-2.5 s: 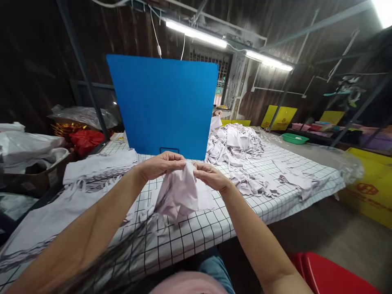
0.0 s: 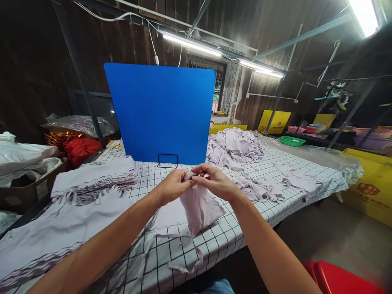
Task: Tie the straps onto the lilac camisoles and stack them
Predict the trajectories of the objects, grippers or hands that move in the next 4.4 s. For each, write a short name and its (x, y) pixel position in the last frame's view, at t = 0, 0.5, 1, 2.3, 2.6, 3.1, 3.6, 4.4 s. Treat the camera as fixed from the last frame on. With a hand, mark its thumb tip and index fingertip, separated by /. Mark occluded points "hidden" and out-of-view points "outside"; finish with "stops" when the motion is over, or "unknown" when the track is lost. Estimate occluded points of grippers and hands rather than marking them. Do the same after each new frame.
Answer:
lilac camisole with scalloped hem: (199, 204) (167, 184) (177, 175) (180, 206) (188, 207) (176, 207) (175, 204) (177, 204)
right hand: (192, 179)/(190, 172) (198, 190)/(200, 192) (214, 166)/(215, 168) (216, 213)/(210, 212) (213, 188)/(212, 191) (199, 178)/(200, 180) (209, 202)/(207, 202) (211, 199)/(211, 203)

